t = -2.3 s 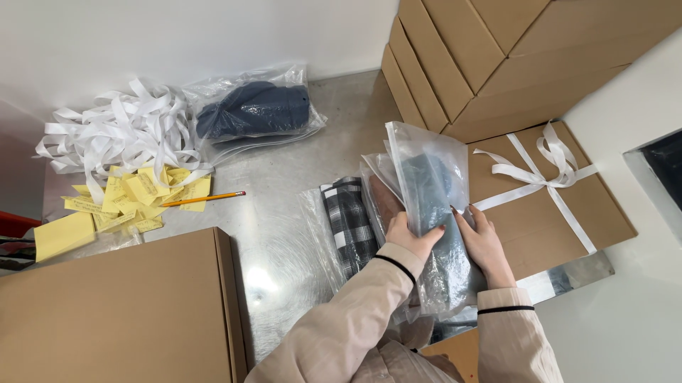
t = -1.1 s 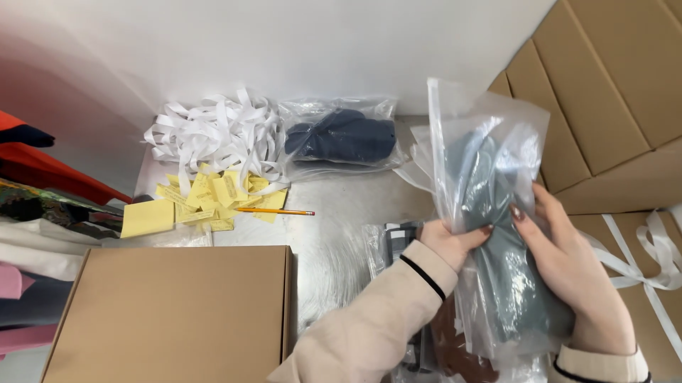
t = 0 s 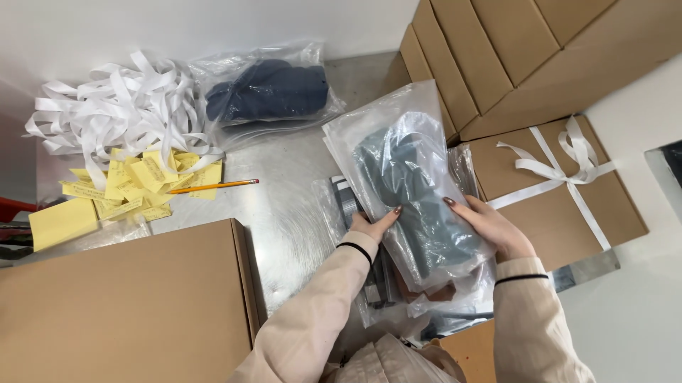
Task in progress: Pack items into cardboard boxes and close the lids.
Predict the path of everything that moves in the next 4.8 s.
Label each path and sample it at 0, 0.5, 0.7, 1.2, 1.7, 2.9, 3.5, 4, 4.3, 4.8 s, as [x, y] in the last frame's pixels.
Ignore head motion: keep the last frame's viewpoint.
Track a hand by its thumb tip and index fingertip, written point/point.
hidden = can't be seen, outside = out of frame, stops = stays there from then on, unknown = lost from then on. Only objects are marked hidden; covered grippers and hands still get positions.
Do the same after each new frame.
dark green garment in clear bag (bundle): [413, 197] [410, 199] [405, 197] [378, 191] [289, 125] [246, 36] [255, 64] [257, 59] [258, 55] [265, 72]
left hand: [399, 208]/[368, 217] [400, 211]/[376, 221] [400, 211]/[378, 221] [390, 209]/[374, 216] [312, 130]/[302, 148] [224, 51]/[211, 34] [232, 57]/[208, 34] [233, 57]/[201, 31] [230, 56]/[189, 31] [333, 217]/[314, 211]
right hand: [436, 202]/[444, 201] [441, 205]/[435, 205] [437, 211]/[431, 206] [408, 216]/[405, 202] [316, 143]/[302, 111] [244, 60]/[242, 13] [247, 54]/[247, 17] [256, 42]/[254, 8] [280, 38]/[281, 5] [466, 222]/[480, 198]

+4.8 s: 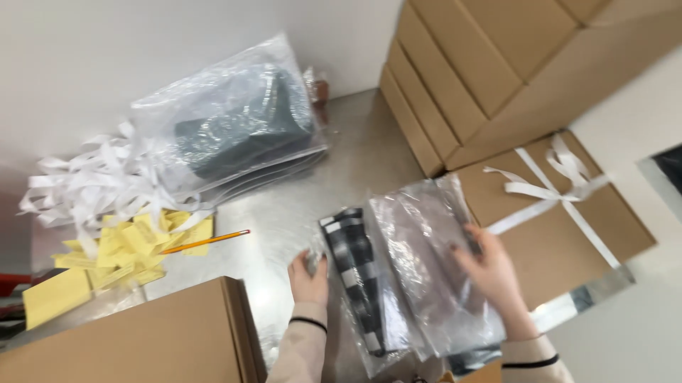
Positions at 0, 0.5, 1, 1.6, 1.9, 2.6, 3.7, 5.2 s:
mauve garment in frosted bag: [432, 266] [446, 259] [437, 257] [436, 251] [436, 249] [439, 246] [274, 206] [249, 191]
left hand: [325, 259]/[306, 253] [401, 279]/[389, 272] [428, 267]/[401, 261] [452, 280]/[433, 263] [459, 274]/[434, 253] [442, 253]/[442, 251] [260, 182]/[270, 175] [369, 288]/[326, 280]
right hand: [455, 254]/[466, 228] [444, 280]/[469, 254] [454, 270]/[479, 249] [457, 258]/[471, 249] [458, 257]/[470, 251] [459, 252]/[468, 248] [311, 211]/[309, 207] [394, 293]/[408, 259]

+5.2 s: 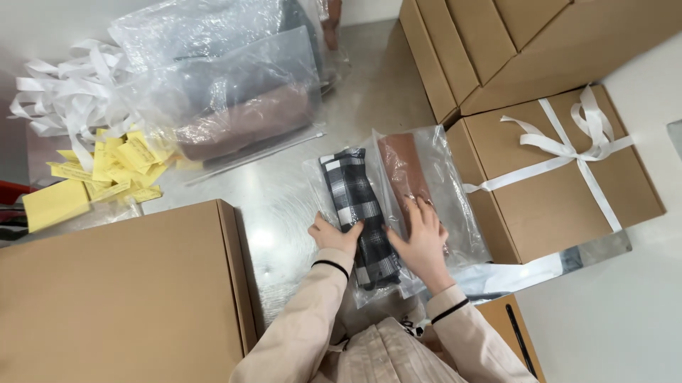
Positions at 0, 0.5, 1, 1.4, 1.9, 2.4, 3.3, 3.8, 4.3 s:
black-and-white plaid garment in clear bag: [360, 219] [362, 219] [364, 219] [346, 198] [228, 151] [243, 164] [246, 172] stops
rust-brown rolled garment in clear bag: [411, 194] [411, 194] [411, 194] [411, 194] [411, 194] [411, 194] [415, 199] [406, 205] [368, 195]
left hand: [361, 225]/[319, 215] [365, 214]/[341, 221] [373, 215]/[344, 218] [350, 200]/[338, 194] [239, 143]/[232, 163] [276, 174]/[286, 184] [401, 215]/[369, 218] [425, 217]/[397, 218] [392, 217]/[381, 205]
right hand: [386, 229]/[405, 198] [363, 245]/[372, 212] [377, 229]/[371, 213] [347, 228]/[350, 195] [239, 170]/[218, 150] [261, 169]/[249, 161] [412, 237]/[437, 211] [407, 257]/[427, 220] [388, 263]/[403, 220]

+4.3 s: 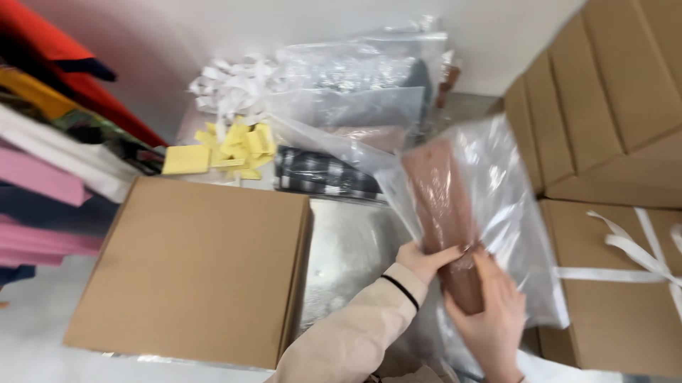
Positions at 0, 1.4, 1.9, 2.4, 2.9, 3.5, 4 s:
rust-brown rolled garment in clear bag: [450, 223] [319, 143] [327, 153] stops
left hand: [465, 249]/[453, 240] [354, 160]/[334, 137] [436, 167]/[425, 140] outside outside unknown
right hand: [448, 292]/[476, 255] [359, 169]/[358, 135] [479, 196]/[489, 171] outside unknown

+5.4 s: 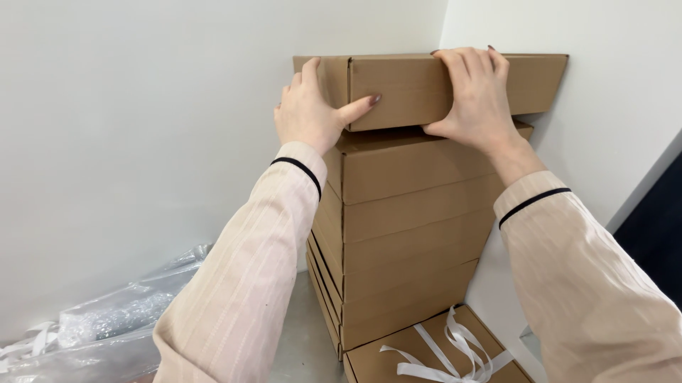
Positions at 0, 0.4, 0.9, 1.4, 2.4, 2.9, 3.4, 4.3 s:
plain cardboard mailer box: [426, 87] [421, 113] [429, 113] [418, 115] [357, 334] outside outside outside
left hand: [375, 98]/[318, 64] [260, 70]/[272, 86] [257, 80]/[285, 98] [232, 127]/[236, 102] outside outside outside outside
right hand: [429, 124]/[437, 58] [358, 165]/[366, 83] [558, 99]/[563, 105] [612, 113]/[581, 118] outside outside outside outside

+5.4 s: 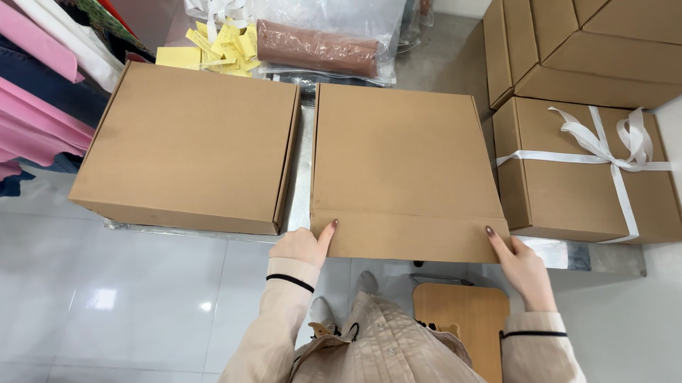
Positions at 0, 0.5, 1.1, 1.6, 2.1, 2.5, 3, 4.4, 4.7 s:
rust-brown rolled garment in clear bag: [317, 49] [317, 49] [317, 49] [317, 49] [317, 49] [317, 49] [311, 31] outside outside
plain cardboard mailer box: [403, 165] [422, 169] [420, 139] [443, 133] [449, 127] [443, 95] [436, 76] stops
left hand: [336, 221]/[312, 248] [363, 199]/[319, 165] [321, 107]/[323, 104] [364, 52]/[361, 57] [372, 13]/[376, 13] [382, 24]/[372, 25] [280, 14]/outside [233, 34]/[212, 8] [208, 27]/[179, 2]
right hand: [489, 234]/[503, 244] [547, 224]/[578, 170] [661, 77]/outside outside/[678, 55] [590, 13]/outside [530, 13]/outside outside outside outside

